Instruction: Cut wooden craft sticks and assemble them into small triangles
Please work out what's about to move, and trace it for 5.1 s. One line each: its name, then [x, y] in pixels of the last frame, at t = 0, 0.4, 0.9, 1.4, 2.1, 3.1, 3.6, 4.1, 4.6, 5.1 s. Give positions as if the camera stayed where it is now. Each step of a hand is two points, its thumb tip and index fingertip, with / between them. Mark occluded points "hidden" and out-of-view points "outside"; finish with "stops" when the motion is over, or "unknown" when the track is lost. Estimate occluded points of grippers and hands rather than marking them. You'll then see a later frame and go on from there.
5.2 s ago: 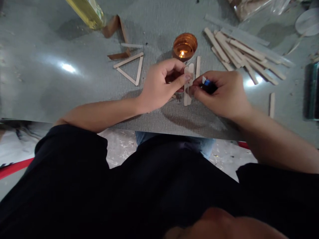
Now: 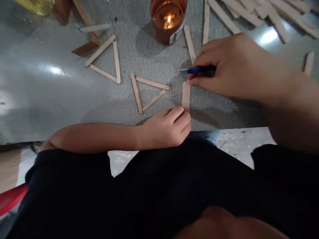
blue craft knife: [199, 70] [199, 71] [198, 72] [210, 69] [201, 105] [197, 110] [196, 110] [201, 109] [205, 108] [197, 106]
left hand: [184, 120]/[184, 120] [185, 119]/[184, 121] [186, 118]/[187, 119] [192, 131]/[191, 118] [186, 122]/[190, 116] [184, 123]/[191, 118] [187, 128]/[192, 119] [183, 120]/[191, 118] [182, 120]/[191, 119] [185, 119]/[189, 117]
right hand: [191, 83]/[201, 83] [193, 82]/[208, 81] [193, 81]/[208, 81] [203, 93]/[214, 89] [210, 109]/[213, 107] [204, 114]/[213, 113] [205, 111]/[220, 113] unknown

